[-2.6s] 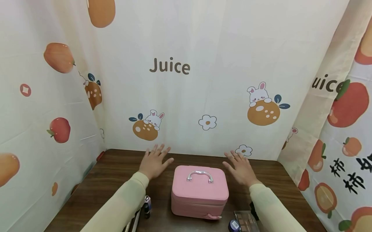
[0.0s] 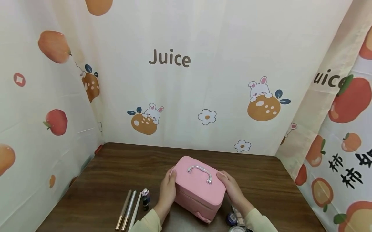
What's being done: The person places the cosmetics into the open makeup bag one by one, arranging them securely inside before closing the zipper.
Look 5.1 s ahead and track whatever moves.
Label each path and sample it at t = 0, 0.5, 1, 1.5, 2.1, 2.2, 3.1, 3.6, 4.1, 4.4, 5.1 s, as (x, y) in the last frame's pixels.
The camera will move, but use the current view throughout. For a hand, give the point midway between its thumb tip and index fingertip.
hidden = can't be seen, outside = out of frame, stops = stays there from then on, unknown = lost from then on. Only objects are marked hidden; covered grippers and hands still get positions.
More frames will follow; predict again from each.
pink makeup case: (198, 189) (198, 192) (197, 194) (196, 194) (195, 194) (195, 194) (193, 194) (194, 194) (192, 195) (192, 195) (196, 195)
left hand: (174, 169) (179, 164) (185, 160) (187, 160) (175, 177) (176, 180) (177, 177) (178, 173) (174, 173) (174, 173) (177, 184)
right hand: (216, 175) (217, 187) (214, 195) (212, 198) (213, 195) (212, 190) (207, 181) (202, 174) (187, 174) (188, 174) (210, 166)

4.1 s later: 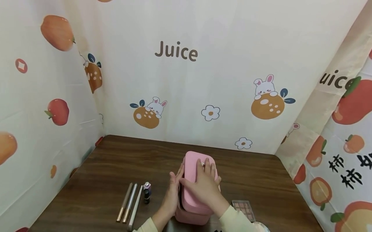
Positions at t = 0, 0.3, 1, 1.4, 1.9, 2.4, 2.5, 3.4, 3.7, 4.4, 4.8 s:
pink makeup case: (195, 190) (195, 190) (198, 190) (206, 190) (211, 191) stops
left hand: (178, 168) (178, 168) (180, 179) unknown
right hand: (190, 170) (192, 170) (214, 163) (235, 171) (248, 177) (245, 173) (244, 174) (247, 176) stops

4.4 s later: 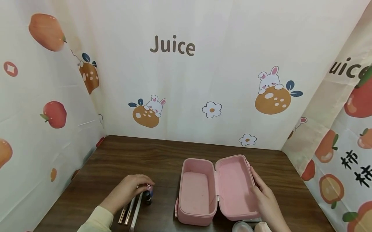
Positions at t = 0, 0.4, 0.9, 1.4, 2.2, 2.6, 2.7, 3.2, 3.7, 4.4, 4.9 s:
pink and purple lipstick tube: (150, 190) (150, 189) (149, 186) (158, 170) (199, 166) (206, 171) (206, 172) stops
left hand: (151, 190) (150, 189) (149, 186) (159, 172) (200, 166) (207, 170) (207, 172) (206, 174) stops

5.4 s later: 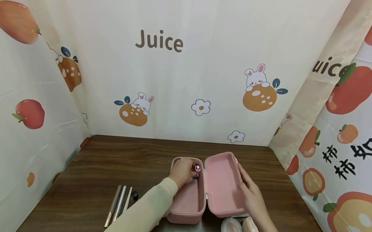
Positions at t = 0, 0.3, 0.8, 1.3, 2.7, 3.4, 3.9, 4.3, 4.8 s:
black lipstick tube: (135, 195) (135, 195) (135, 195) (134, 197) (194, 174) (198, 182) stops
left hand: (198, 174) (191, 162) (138, 171) (137, 197) (197, 175) (200, 185) (200, 184) (197, 187) (195, 189)

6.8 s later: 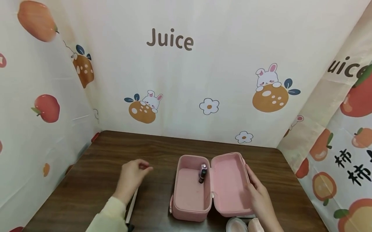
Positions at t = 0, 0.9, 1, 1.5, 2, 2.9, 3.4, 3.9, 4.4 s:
white makeup brush: (132, 206) (135, 200) (135, 201) (147, 192) (174, 176) (196, 184) (199, 189) stops
left hand: (151, 169) (135, 203) (135, 202) (147, 186) (175, 169) (197, 173) (196, 178) (198, 181) (198, 181)

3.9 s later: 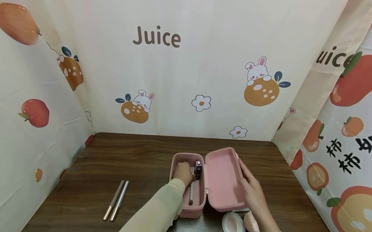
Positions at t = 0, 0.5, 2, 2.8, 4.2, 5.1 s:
silver cosmetic pencil: (120, 200) (120, 200) hidden (129, 184) (188, 183) (190, 184)
rose gold cosmetic pencil: (114, 200) (114, 200) (89, 211) (60, 193) stops
left hand: (192, 178) (192, 179) (121, 192) (135, 178) (189, 172) (190, 176)

